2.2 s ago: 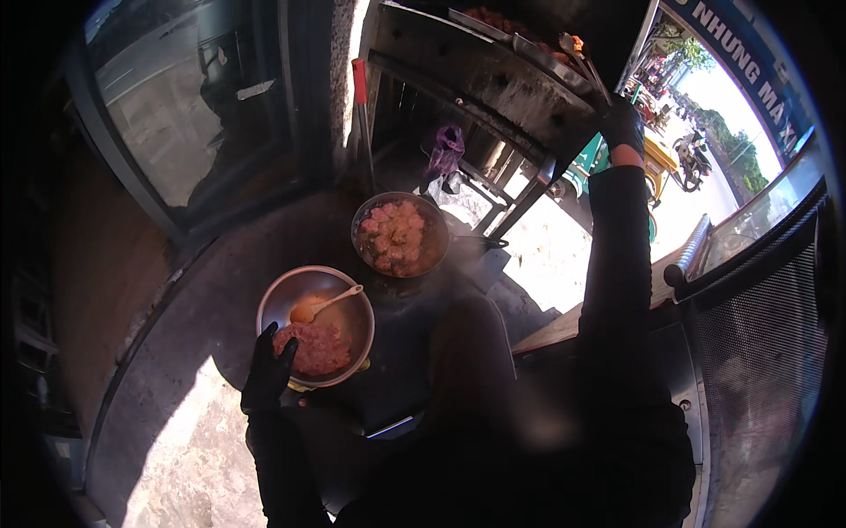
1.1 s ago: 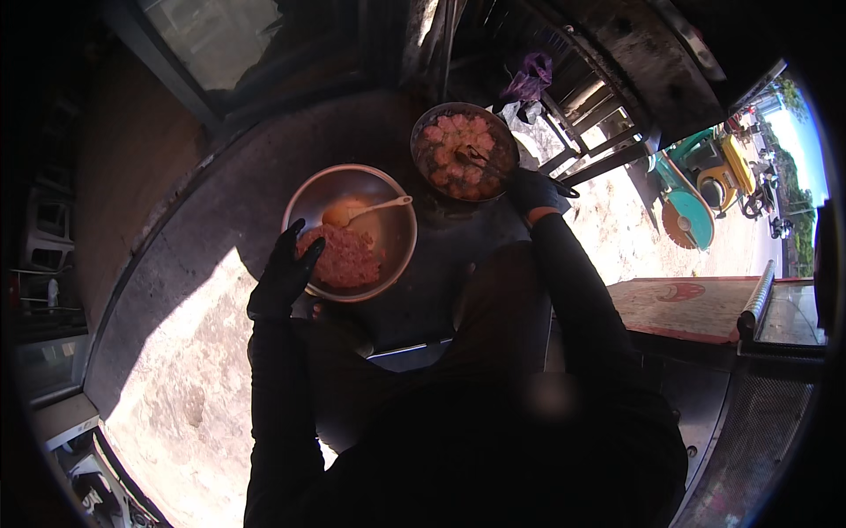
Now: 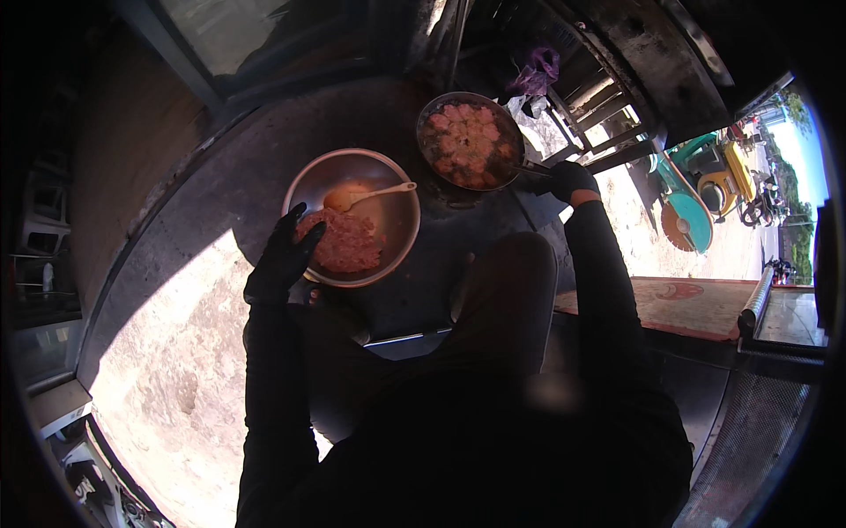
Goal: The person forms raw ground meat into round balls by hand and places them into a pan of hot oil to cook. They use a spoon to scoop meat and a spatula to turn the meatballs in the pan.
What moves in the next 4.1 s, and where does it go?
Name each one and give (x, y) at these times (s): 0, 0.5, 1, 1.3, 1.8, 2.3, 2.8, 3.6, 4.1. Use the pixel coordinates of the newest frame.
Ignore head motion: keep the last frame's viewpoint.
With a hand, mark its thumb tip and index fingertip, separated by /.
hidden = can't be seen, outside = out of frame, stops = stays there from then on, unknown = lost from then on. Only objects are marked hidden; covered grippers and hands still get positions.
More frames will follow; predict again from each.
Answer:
metal tongs: (526, 168) (531, 176) (529, 177) (537, 164) (673, 72) (737, 56) (514, 181) (512, 174) (508, 180)
fried meatball: hidden hidden hidden (503, 143) (651, 9) hidden hidden hidden hidden
right hand: (537, 186)/(550, 183) (544, 187)/(550, 184) (545, 186)/(548, 177) (551, 186)/(550, 185) (679, 112)/(684, 109) (734, 77)/(738, 79) (521, 185)/(532, 178) (524, 180)/(534, 179) (518, 185)/(525, 178)

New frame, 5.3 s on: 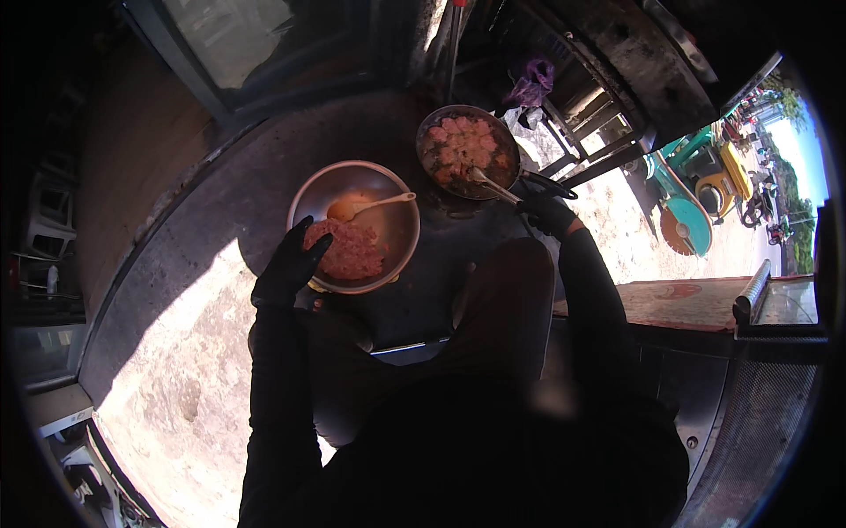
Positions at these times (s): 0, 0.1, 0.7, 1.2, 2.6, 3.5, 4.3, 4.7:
metal tongs: (504, 193) (513, 181) (710, 64) (693, 45) (543, 147) (609, 94) (531, 168) (527, 178)
fried meatball: (472, 174) (485, 158) (701, 18) hidden hidden hidden hidden hidden
right hand: (522, 204)/(519, 206) (533, 198)/(528, 202) (701, 86)/(703, 91) (684, 65)/(688, 65) (557, 181)/(548, 177) (614, 124)/(622, 111) (533, 177)/(545, 175) (532, 189)/(540, 188)

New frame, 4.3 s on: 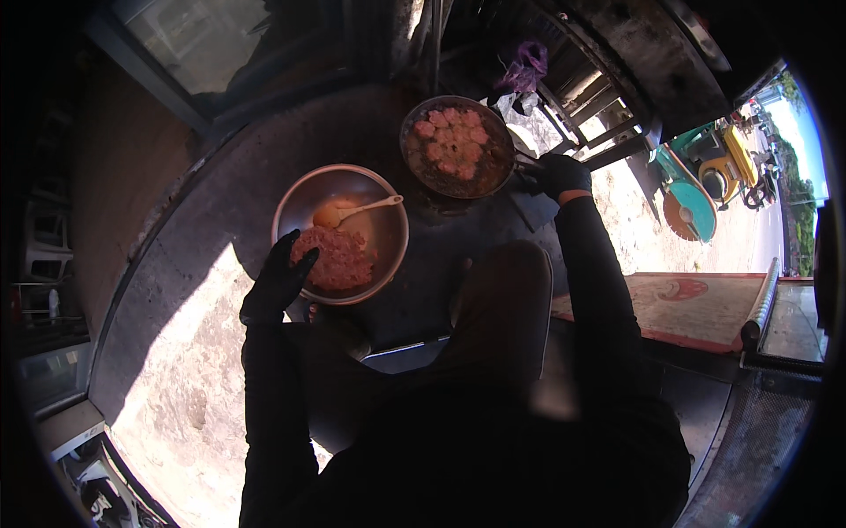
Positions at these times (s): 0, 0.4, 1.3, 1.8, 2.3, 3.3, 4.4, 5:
metal tongs: (526, 161) (523, 172) (352, 205) (275, 190) (325, 187) (316, 192) stops
wooden spoon: (358, 209) (358, 209) (358, 209) (345, 204) (496, 170) (480, 170) (465, 165) (503, 174)
left hand: (316, 253)/(295, 232) (315, 255)/(294, 232) (369, 214)/(382, 210) (290, 179)/(294, 164) (335, 188)/(339, 174) (325, 192)/(330, 177) stops
right hand: (529, 171)/(542, 167) (528, 184)/(537, 181) (400, 230)/(391, 207) (375, 212)/(370, 207) (525, 162)/(529, 157) (499, 172)/(503, 169) (494, 169)/(491, 162) (523, 173)/(525, 170)

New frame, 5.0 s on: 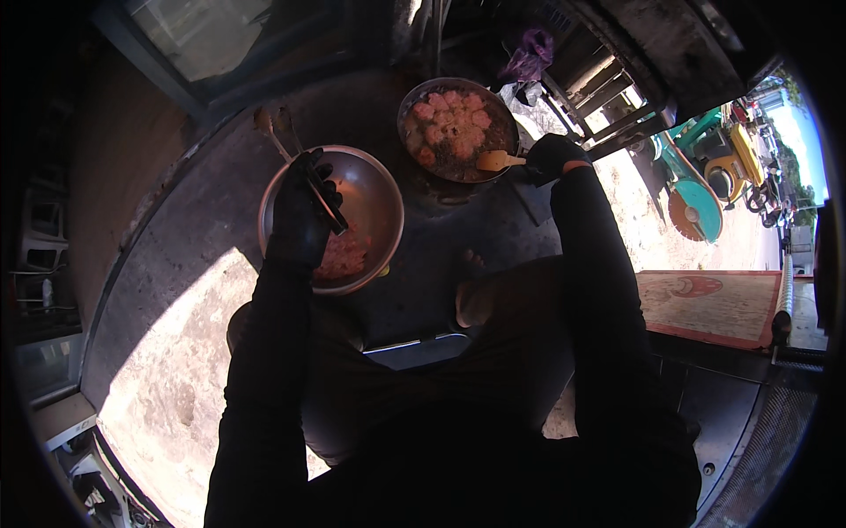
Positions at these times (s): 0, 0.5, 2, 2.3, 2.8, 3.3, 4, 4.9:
wooden spoon: (506, 160) (485, 149) (479, 142) (461, 149) (454, 130) (432, 129) (491, 152) (502, 138)
right hand: (527, 159)/(530, 157) (511, 156)/(512, 152) (503, 149)/(505, 144) (482, 157)/(486, 157) (481, 135)/(478, 132) (462, 128)/(458, 125) (512, 162)/(516, 163) (535, 145)/(535, 136)

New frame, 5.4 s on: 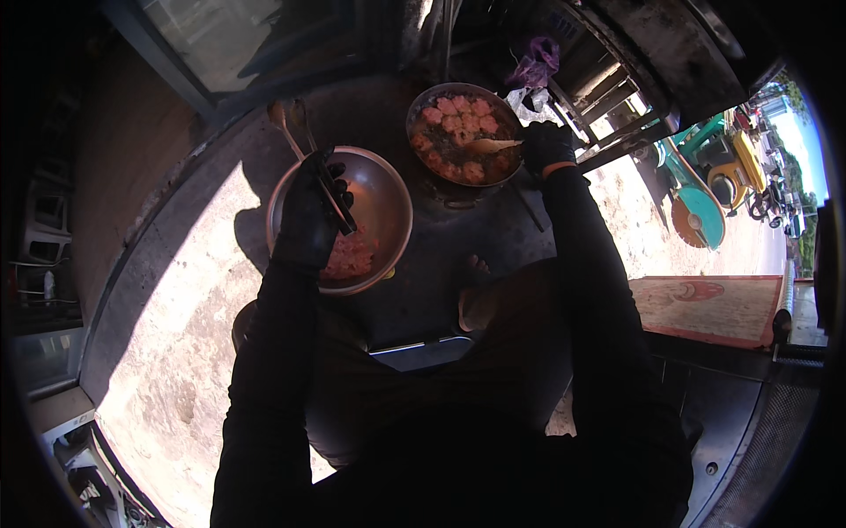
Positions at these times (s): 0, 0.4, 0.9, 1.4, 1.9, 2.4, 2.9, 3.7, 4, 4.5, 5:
wooden spoon: (500, 145) (503, 166) (488, 144) (488, 139) (481, 147) (479, 134) (475, 123) (481, 121) (470, 129) (474, 123) (461, 119)
right hand: (528, 140)/(527, 138) (534, 157)/(533, 156) (507, 153)/(510, 148) (517, 145)/(520, 140) (499, 159)/(502, 156) (491, 148)/(493, 147) (502, 140)/(498, 131) (502, 134)/(504, 126) (495, 136)/(492, 130) (500, 127)/(502, 123) (484, 124)/(482, 120)

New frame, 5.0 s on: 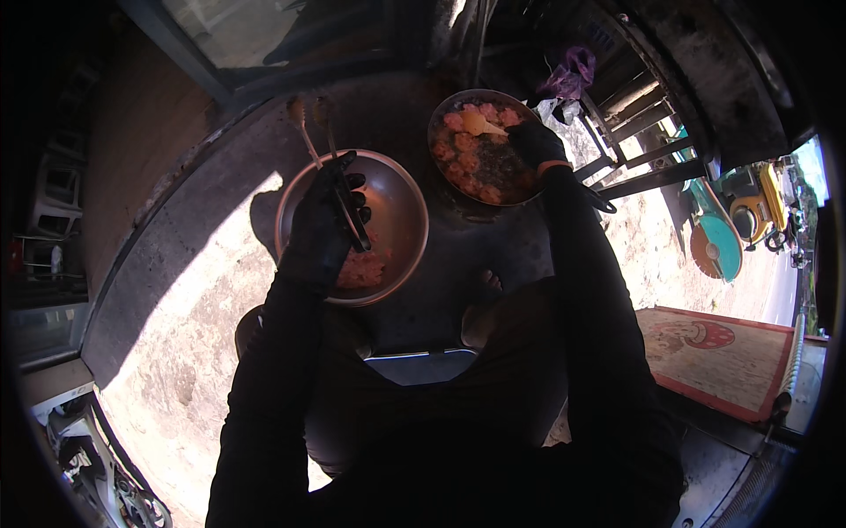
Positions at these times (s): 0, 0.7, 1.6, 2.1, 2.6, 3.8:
wooden spoon: (488, 128) (475, 128) (556, 165) (540, 176) (538, 181) (516, 181)
right hand: (512, 136)/(510, 131) (505, 136)/(503, 126) (579, 157)/(582, 155) (563, 165)/(565, 159) (562, 171)/(562, 163) (550, 176)/(547, 170)

